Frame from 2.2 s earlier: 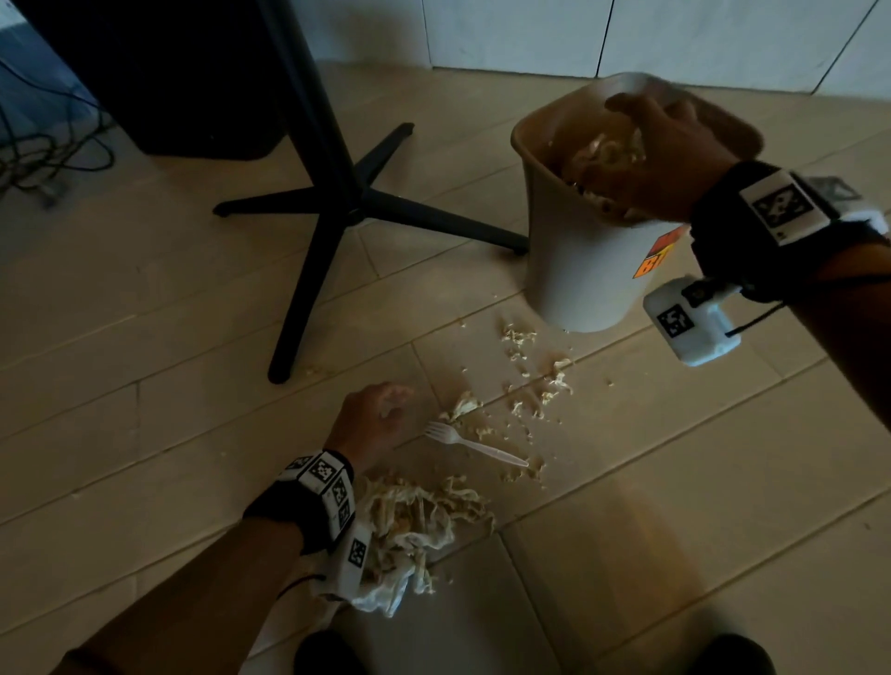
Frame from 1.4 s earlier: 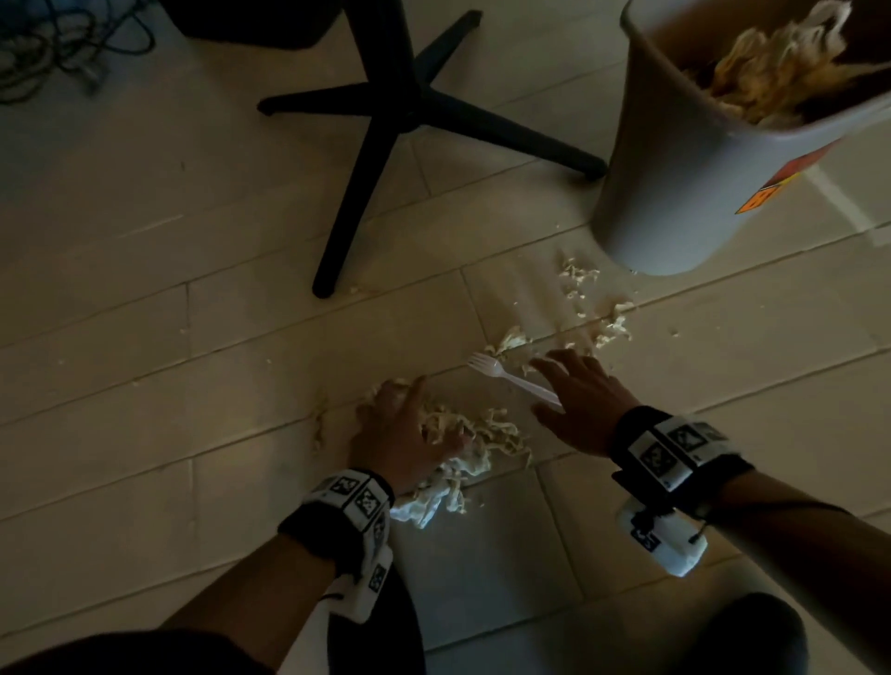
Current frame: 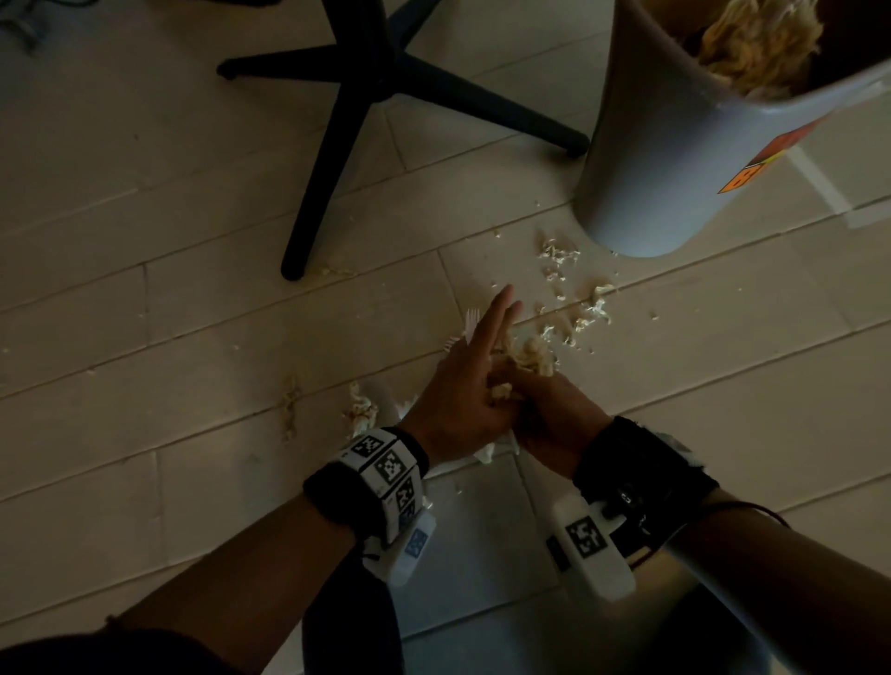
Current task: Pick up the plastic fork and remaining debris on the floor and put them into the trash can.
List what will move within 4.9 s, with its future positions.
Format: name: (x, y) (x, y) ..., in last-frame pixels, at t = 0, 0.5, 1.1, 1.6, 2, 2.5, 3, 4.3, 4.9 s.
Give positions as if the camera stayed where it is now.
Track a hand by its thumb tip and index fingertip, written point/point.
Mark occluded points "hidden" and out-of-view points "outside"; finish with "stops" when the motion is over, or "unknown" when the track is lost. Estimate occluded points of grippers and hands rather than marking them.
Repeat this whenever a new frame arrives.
white plastic fork: (508, 363) (508, 363) (508, 363) (508, 363) (508, 363) (508, 363) (508, 363) (491, 364) (601, 207)
large bunch of crumpled paper scraps: (523, 365) (559, 368) (644, 182) outside outside (744, 39) stops
twisted tissue wad: hidden (463, 415) (481, 403) (508, 415) (504, 427) (492, 333) (618, 299) hidden hidden
small white crumpled tissue: (410, 505) (410, 505) (410, 505) (410, 505) (410, 505) hidden hidden (442, 459) (489, 389)
left hand: (520, 403)/(507, 289) (342, 381)/(325, 361) (488, 420)/(459, 366) (504, 434)/(512, 408) (499, 438)/(503, 425) (491, 328)/(499, 312) (608, 304)/(615, 285) (436, 463)/(448, 469) (483, 364)/(487, 360)
right hand: (490, 374)/(475, 369) (541, 358)/(527, 371) (615, 194)/(612, 211) outside (712, 21)/outside (781, 38)/(768, 3) (630, 266)/(535, 298) (525, 380)/(528, 366) (586, 271)/(592, 296)

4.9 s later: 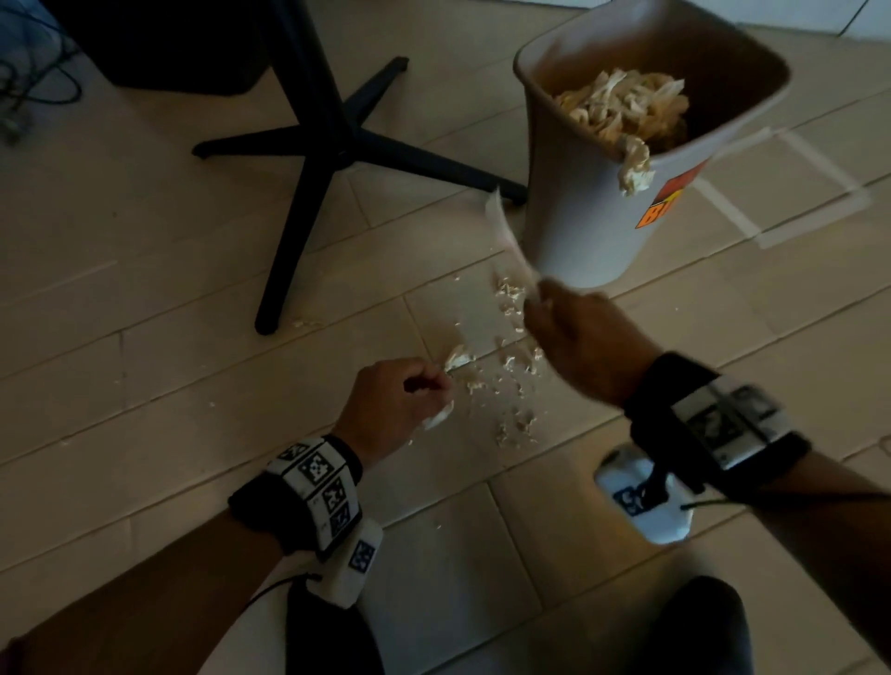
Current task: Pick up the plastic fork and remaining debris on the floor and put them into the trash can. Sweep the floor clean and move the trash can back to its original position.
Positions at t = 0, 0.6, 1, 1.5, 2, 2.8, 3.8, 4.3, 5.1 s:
white plastic fork: (514, 249) outside outside (621, 56) (607, 104) stops
clump of small paper shreds: (507, 365) (507, 365) (507, 365) (507, 365) (507, 365) (518, 384) (490, 380) (488, 393) (516, 413)
left hand: (446, 395)/(448, 391) (646, 65)/(632, 49) (656, 133)/(635, 132) (596, 154)/(638, 110) (474, 279)/(480, 263) (506, 387)/(518, 353) (373, 332)/(360, 315) (477, 394)/(457, 367) (510, 385)/(516, 373)
right hand: (520, 303)/(529, 324) (664, 22)/(662, 46) (625, 93)/(629, 97) (615, 56)/(637, 18) (627, 278)/(608, 270) (523, 374)/(521, 358) (520, 370)/(521, 343) (504, 402)/(505, 401) (533, 407)/(523, 379)

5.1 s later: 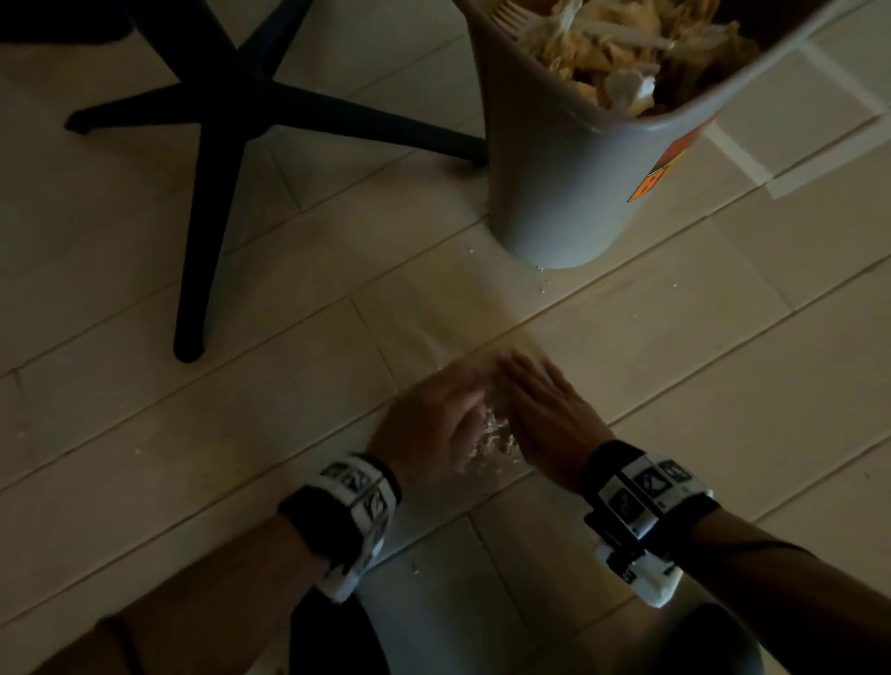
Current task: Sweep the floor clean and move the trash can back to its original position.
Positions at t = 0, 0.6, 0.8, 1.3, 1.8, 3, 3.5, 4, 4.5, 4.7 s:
clump of small paper shreds: (494, 434) (491, 436) (491, 436) (496, 441) (482, 450) (474, 441) (480, 446) (513, 440) (568, 414) (556, 428)
left hand: (483, 408)/(491, 384) (494, 382)/(502, 339) (452, 402)/(465, 371) (483, 450)/(480, 411) (368, 468)/(371, 446) (418, 435)/(434, 404) (471, 453)/(464, 420) (454, 464)/(466, 447) (502, 482)/(494, 449) (505, 489)/(503, 468)
right hand: (514, 423)/(501, 385) (535, 389)/(519, 335) (543, 400)/(523, 364) (518, 451)/(507, 414) (516, 448)/(501, 428) (471, 470)/(474, 409) (467, 457)/(471, 436) (504, 449)/(497, 438) (552, 421)/(551, 416) (543, 438)/(541, 431)

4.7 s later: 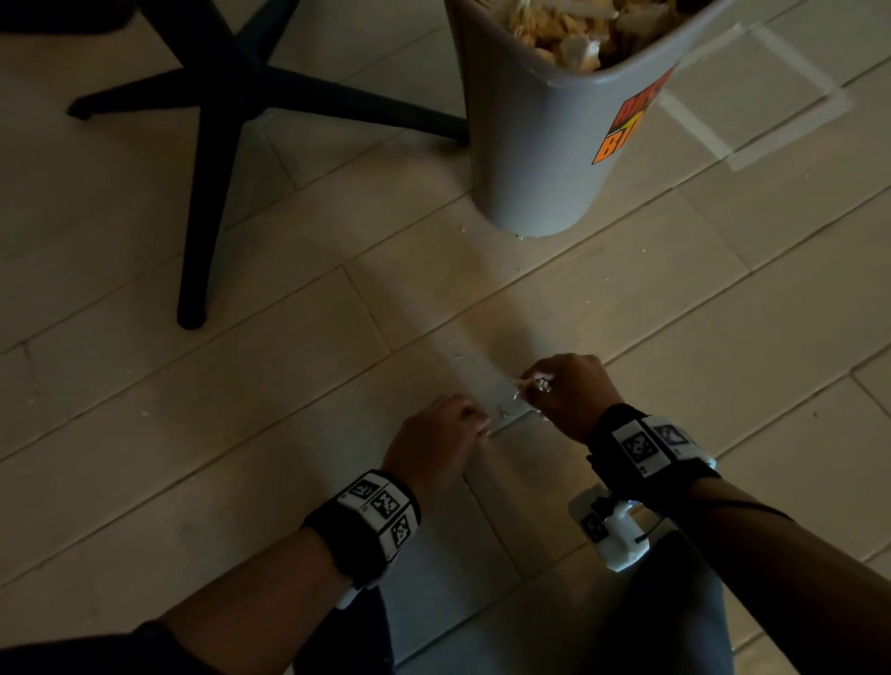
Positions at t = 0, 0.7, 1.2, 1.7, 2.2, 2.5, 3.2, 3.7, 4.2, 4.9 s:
clump of small paper shreds: (536, 384) (509, 391) (532, 385) (582, 143) outside outside stops
left hand: (488, 435)/(487, 418) (491, 399)/(491, 387) (491, 412)/(507, 369) (429, 400)/(447, 384) (431, 410)/(446, 402) (412, 391)/(439, 374) (463, 232)/(464, 229) (452, 240)/(451, 232) (461, 256)/(457, 260) outside
right hand: (522, 389)/(522, 384) (501, 412)/(498, 404) (524, 388)/(529, 396) (572, 149)/(575, 144) outside outside (668, 260)/(650, 251) (647, 263)/(645, 251) (646, 247)/(639, 248) (688, 175)/(677, 179)

